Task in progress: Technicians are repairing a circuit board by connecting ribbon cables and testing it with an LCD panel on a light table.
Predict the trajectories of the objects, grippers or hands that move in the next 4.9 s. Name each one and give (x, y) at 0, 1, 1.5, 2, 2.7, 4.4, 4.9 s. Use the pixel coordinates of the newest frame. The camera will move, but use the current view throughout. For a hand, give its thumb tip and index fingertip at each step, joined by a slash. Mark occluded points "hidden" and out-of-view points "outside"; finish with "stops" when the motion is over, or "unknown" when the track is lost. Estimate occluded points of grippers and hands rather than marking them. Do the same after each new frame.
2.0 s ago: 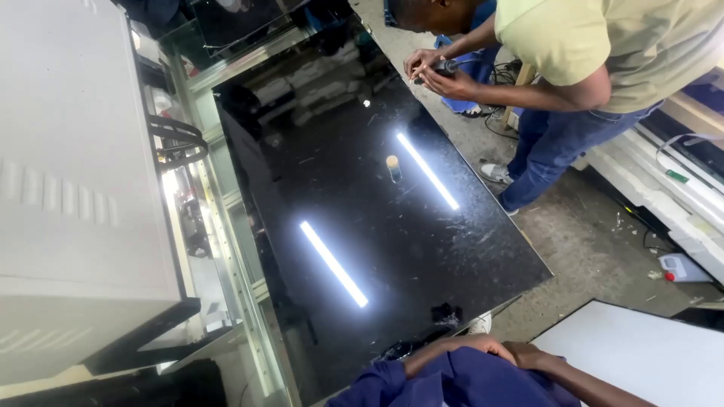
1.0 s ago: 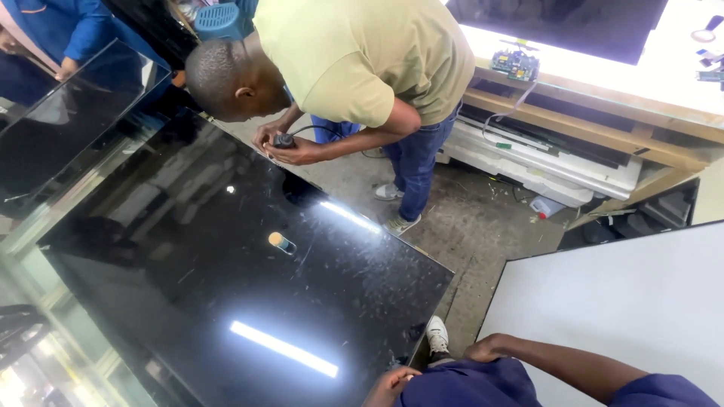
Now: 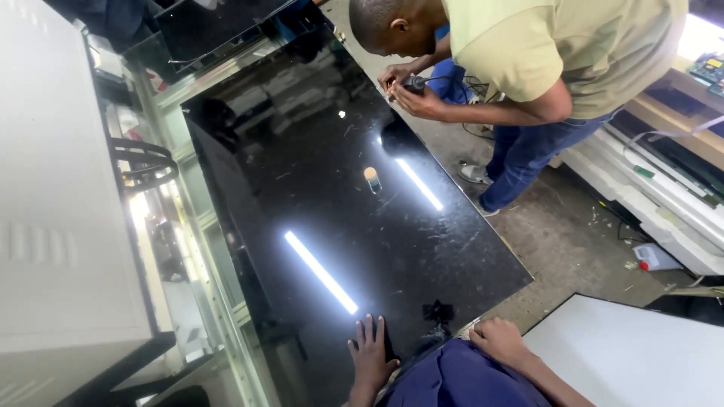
left hand: (399, 361)/(380, 319) (386, 373)/(372, 323) (389, 372)/(373, 323) (389, 371)/(373, 323) (397, 369)/(376, 317) unknown
right hand: (469, 332)/(485, 344) (436, 345)/(455, 355) (437, 347)/(452, 356) (439, 347)/(456, 357) (440, 344)/(458, 353) (504, 326)/(507, 343) (651, 221)/(641, 236)

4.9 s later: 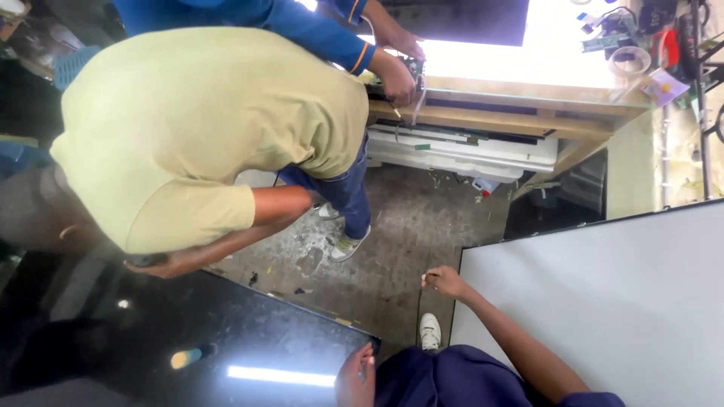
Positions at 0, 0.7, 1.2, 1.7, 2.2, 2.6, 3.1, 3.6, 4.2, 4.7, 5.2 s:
left hand: (369, 360)/(368, 346) (422, 219)/(423, 215) (418, 179)/(417, 178) (406, 185)/(402, 183) (392, 185)/(387, 183) (421, 186)/(409, 184) (424, 165)/(396, 173) (395, 178)/(388, 181) (389, 170)/(388, 174) (394, 160)/(394, 168) (397, 157)/(396, 161)
right hand: (421, 274)/(423, 288) (449, 160)/(446, 167) (438, 129)/(434, 123) (440, 134)/(436, 128) (439, 157)/(435, 149) (436, 151)/(438, 143) (432, 149)/(437, 145) (433, 147)/(437, 141) (431, 145)/(427, 137) (450, 98)/(446, 84) (451, 94)/(445, 78)

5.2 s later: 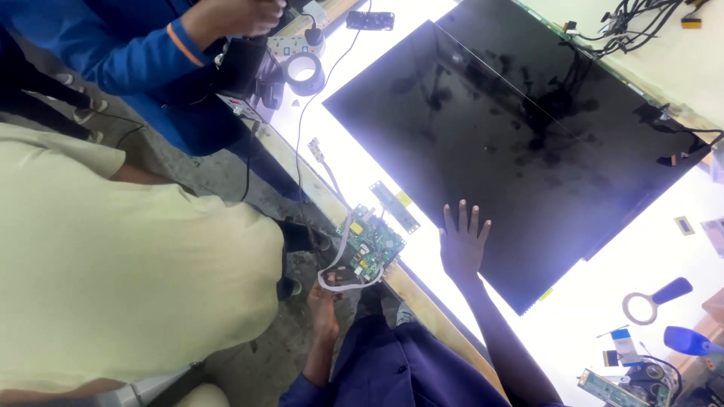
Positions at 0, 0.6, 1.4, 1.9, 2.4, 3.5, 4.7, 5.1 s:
right hand: (443, 229)/(447, 205) (443, 226)/(448, 203) (416, 237)/(417, 216) (411, 242)/(414, 218) (411, 243)/(414, 217) (411, 245)/(415, 217) stops

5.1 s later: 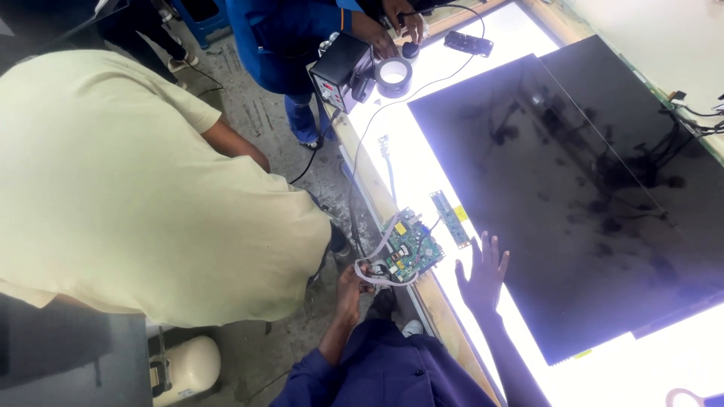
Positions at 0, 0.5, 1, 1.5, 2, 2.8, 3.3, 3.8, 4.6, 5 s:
small button board with white ribbon cable: (384, 146) (384, 146) (384, 146) (384, 146) (377, 149) (430, 253) (423, 288) (418, 297) stops
left hand: (364, 265)/(368, 268) (364, 264)/(368, 267) (363, 265)/(367, 268) (363, 268)/(366, 268) (363, 271)/(366, 268) (365, 280)/(366, 269) (383, 294)/(384, 280) (422, 309)/(426, 300) stops
right hand: (458, 260)/(473, 238) (457, 260)/(473, 238) (459, 262)/(472, 240) (391, 187)/(397, 174) (381, 155)/(381, 157) (428, 263)/(415, 263) (429, 297)/(421, 291) (421, 306)/(407, 308) stops

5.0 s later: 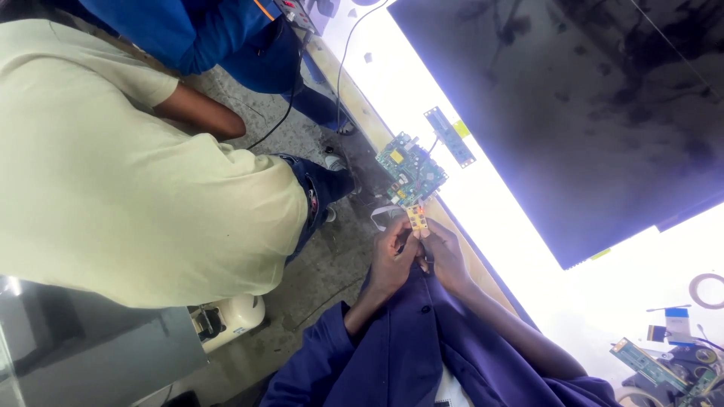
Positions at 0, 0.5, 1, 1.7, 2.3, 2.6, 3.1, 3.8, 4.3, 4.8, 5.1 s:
left hand: (416, 231)/(420, 223) (416, 228)/(420, 223) (418, 229)/(422, 221) (414, 226)/(424, 227) (407, 222)/(422, 222) (408, 222)/(424, 221) (410, 221)/(419, 226) (416, 222)/(429, 224) (418, 231)/(426, 238) (419, 231)/(430, 226) (421, 235)/(432, 222)

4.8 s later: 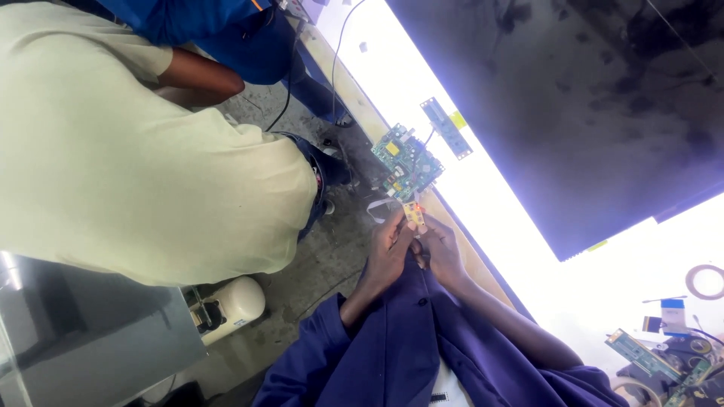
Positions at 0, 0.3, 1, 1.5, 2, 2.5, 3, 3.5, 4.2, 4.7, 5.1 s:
left hand: (413, 224)/(424, 218) (416, 228)/(426, 215) (413, 228)/(422, 216) (409, 218)/(423, 211) (406, 212)/(418, 218) (402, 210)/(415, 220) (408, 209)/(420, 218) stops
right hand: (417, 224)/(402, 230) (419, 224)/(402, 222) (417, 228)/(401, 219) (413, 231)/(399, 228) (404, 235)/(395, 233) (457, 175)/(463, 153) (452, 177)/(456, 151) stops

